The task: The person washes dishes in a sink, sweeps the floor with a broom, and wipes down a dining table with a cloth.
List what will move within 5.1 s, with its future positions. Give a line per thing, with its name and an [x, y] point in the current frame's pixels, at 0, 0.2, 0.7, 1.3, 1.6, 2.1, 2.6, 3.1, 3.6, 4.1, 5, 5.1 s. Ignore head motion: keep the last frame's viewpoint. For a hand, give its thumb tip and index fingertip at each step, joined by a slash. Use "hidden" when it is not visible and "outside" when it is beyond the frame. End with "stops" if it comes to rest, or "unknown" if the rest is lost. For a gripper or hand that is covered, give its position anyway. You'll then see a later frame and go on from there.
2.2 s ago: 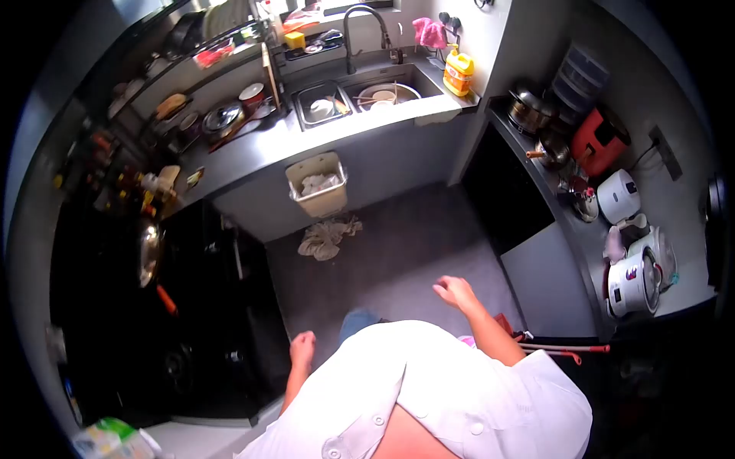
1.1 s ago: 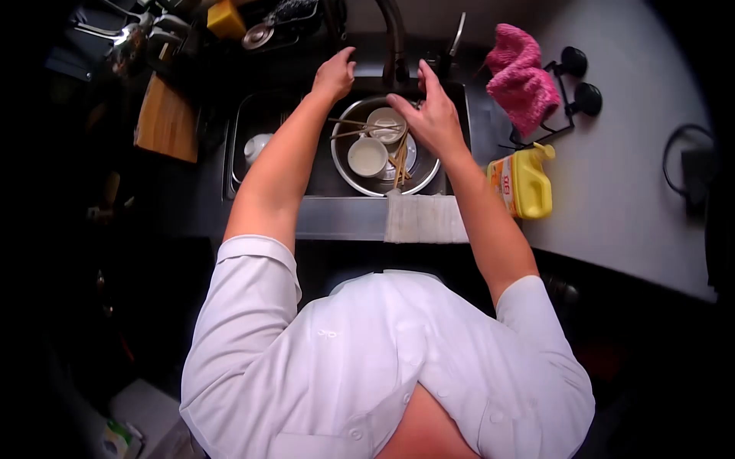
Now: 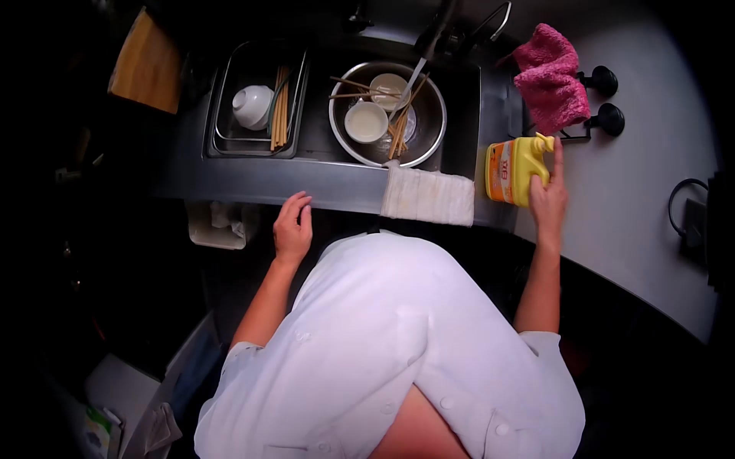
yellow dish soap bottle: [517, 171] [495, 158] [468, 143] [469, 143] [515, 188] [521, 191] [527, 189] stops
small white bowl: [366, 122] [366, 122] [366, 122] [366, 122] [366, 122] [366, 122] [366, 122] [366, 122] [366, 122] [366, 122] [372, 127] [382, 126]
left hand: [306, 207]/[308, 198] [294, 223]/[297, 216] [287, 251]/[289, 246] [290, 250]/[291, 246] [295, 224]/[297, 221] [309, 189]/[312, 185] [307, 209]/[308, 203] [317, 219]/[315, 213] [333, 125]/[322, 124] [327, 125]/[313, 124] [338, 127]/[332, 126] [343, 125]/[336, 123]
right hand: [540, 178]/[557, 137] [512, 162]/[517, 115] [483, 125]/[471, 85] [495, 132]/[485, 90] [544, 195]/[558, 155] [545, 203]/[574, 188] [461, 151]/[466, 134] [398, 152]/[402, 147] [426, 128]/[441, 128] [428, 127]/[437, 123] [391, 123]/[392, 114] [400, 122]/[401, 114]

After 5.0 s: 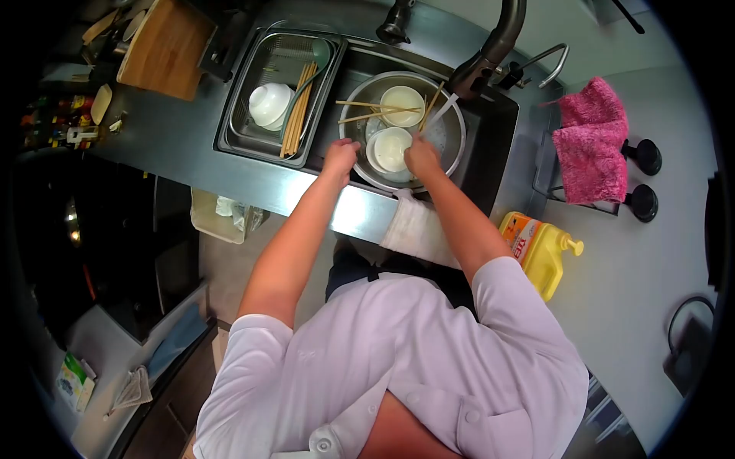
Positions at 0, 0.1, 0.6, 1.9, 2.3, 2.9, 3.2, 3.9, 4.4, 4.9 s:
small white bowl: [393, 148] [403, 148] [425, 141] [396, 130] [398, 122] [410, 128] [407, 121] [412, 123] [417, 126] [411, 118]
left hand: [356, 144]/[351, 140] [361, 143]/[355, 139] [369, 172]/[367, 163] [386, 145]/[378, 126] [392, 138]/[379, 123] [402, 138]/[399, 115] [389, 127]/[386, 112] [403, 126]/[400, 120] [406, 132]/[406, 114] [405, 127]/[404, 121]
right hand: [413, 149]/[416, 138] [422, 149]/[426, 140] [435, 146]/[439, 140] [402, 139]/[407, 139] [401, 138]/[408, 131] [416, 132]/[423, 134] [410, 129]/[414, 135] [402, 136]/[399, 139] [418, 133]/[426, 131] [413, 134]/[417, 128]

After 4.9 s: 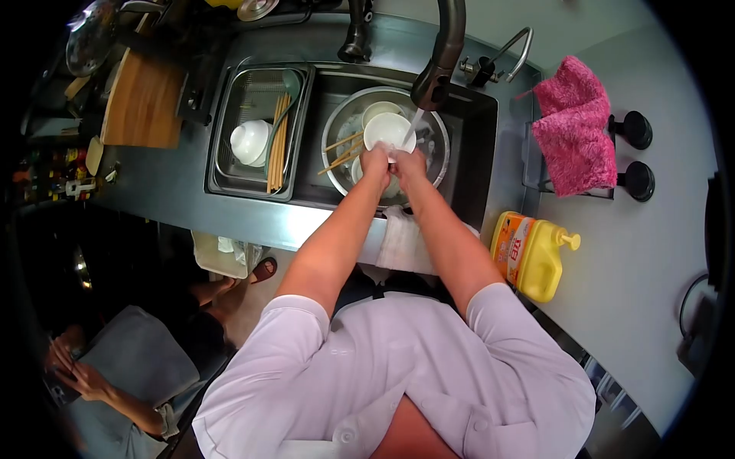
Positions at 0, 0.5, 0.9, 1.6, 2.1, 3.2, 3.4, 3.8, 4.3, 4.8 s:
small white bowl: [389, 134] [404, 133] [417, 157] [400, 146] [402, 130] [401, 141] [398, 129] [414, 123] [386, 158] [300, 55]
left hand: [385, 144]/[384, 137] [390, 142]/[390, 135] [407, 162]/[405, 170] [393, 152]/[387, 137] [393, 142]/[385, 124] [394, 138]/[387, 128] [390, 138]/[382, 124] [410, 137]/[409, 110] [370, 170]/[372, 150] [292, 69]/[297, 67]
right hand: [394, 149]/[398, 142] [421, 136]/[417, 124] [426, 163]/[425, 164] [404, 150]/[413, 150] [400, 142]/[405, 141] [407, 141]/[416, 145] [395, 142]/[397, 147] [435, 129]/[424, 120] [414, 177]/[430, 149] [399, 162]/[413, 162]

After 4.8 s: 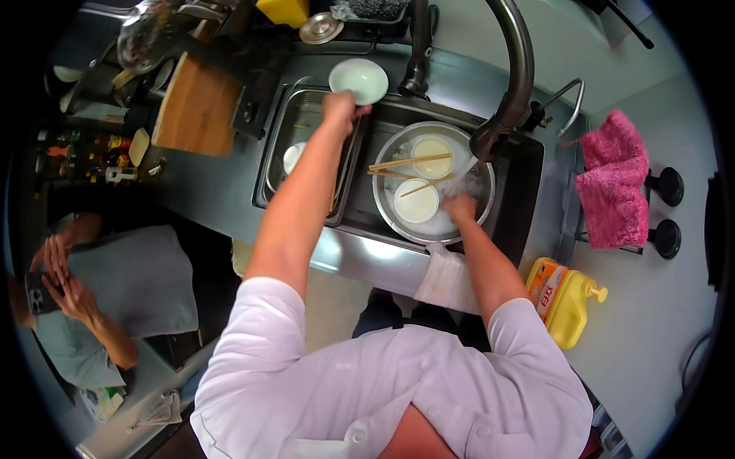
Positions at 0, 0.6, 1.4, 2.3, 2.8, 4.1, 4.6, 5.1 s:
small white bowl: [358, 81] [368, 63] stops
small white bowl: [416, 201] [413, 198] [427, 202] [453, 185] [453, 191] [455, 179] [464, 188] [447, 185]
left hand: [352, 97]/[355, 94] [362, 84]/[363, 82] [421, 202]/[421, 205] [428, 199]/[421, 195] [441, 189]/[442, 178] [439, 182]/[441, 185] [461, 195]/[459, 197] [436, 187]/[437, 185]
right hand: [444, 197]/[458, 198] [430, 205]/[442, 202] [447, 201]/[451, 188] [470, 192]/[474, 178] [454, 192]/[462, 192] [471, 175]/[475, 170] [466, 199]/[467, 201] [460, 192]/[465, 177]

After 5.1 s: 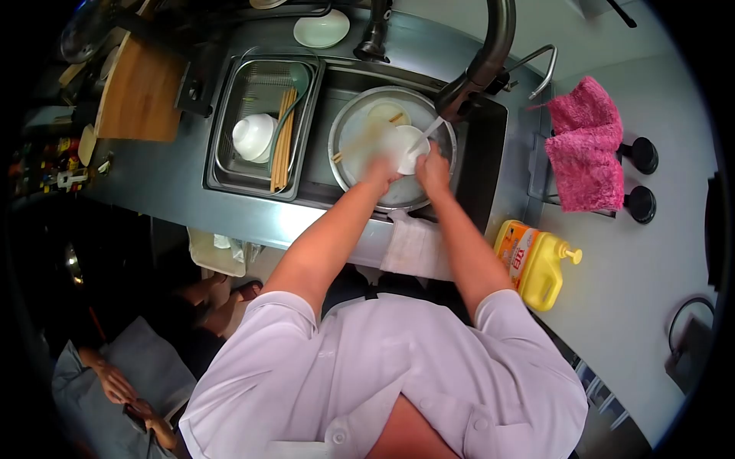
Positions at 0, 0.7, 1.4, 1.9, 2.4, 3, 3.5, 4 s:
small white bowl: [407, 149] [418, 150] [422, 154] [364, 115] [329, 25] stops
white dish towel: [415, 247] [415, 247] [415, 247] [415, 247] [415, 247] [415, 247] [415, 247] [471, 261]
left hand: [394, 152]/[395, 150] [363, 152]/[361, 153] [410, 152]/[413, 139] [345, 123]/[337, 102] [313, 29]/[313, 26] [304, 38]/[310, 44] [414, 173]/[415, 164] [435, 222]/[448, 212]
right hand: [420, 156]/[425, 141] [433, 158]/[436, 139] [429, 161]/[433, 147] [432, 181]/[443, 160] [406, 180]/[408, 175] [363, 109]/[368, 101] [470, 187]/[480, 182] [463, 293]/[462, 283]

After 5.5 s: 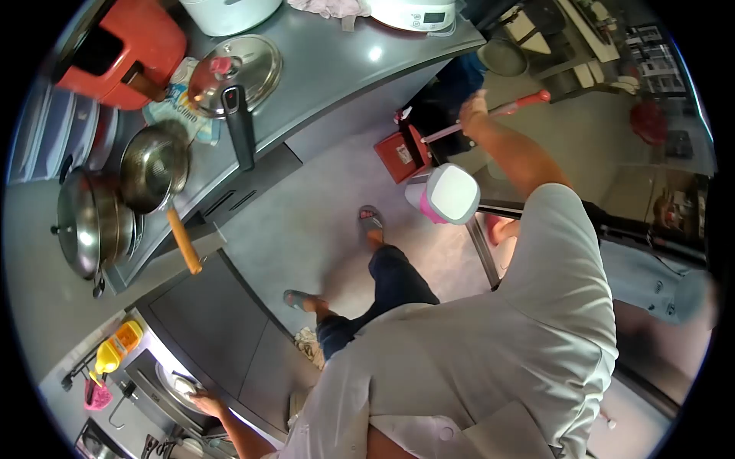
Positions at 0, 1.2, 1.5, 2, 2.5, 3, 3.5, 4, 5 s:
red long-handled broom: [477, 118] [458, 359] [506, 356] [604, 288] [644, 232] [658, 186] [647, 178] [654, 153] [658, 146]
red long-handled dustpan: [402, 154] [410, 271] [495, 287] [581, 222] [613, 180] [621, 153] [619, 138] [614, 118] hidden
left hand: [195, 387]/[185, 392] [444, 339]/[435, 350] [491, 333]/[487, 343] [582, 266]/[581, 271] [623, 218]/[623, 222] [634, 172]/[636, 175] [633, 139]/[632, 142] [628, 119]/[627, 120] [637, 115]/[636, 116]
right hand: [472, 122]/[471, 110] [450, 369]/[450, 368] [502, 357]/[496, 357] [600, 295]/[598, 294] [643, 239]/[641, 238] [658, 195]/[655, 193] [646, 192]/[645, 192] [655, 162]/[655, 163] [657, 147]/[657, 148]

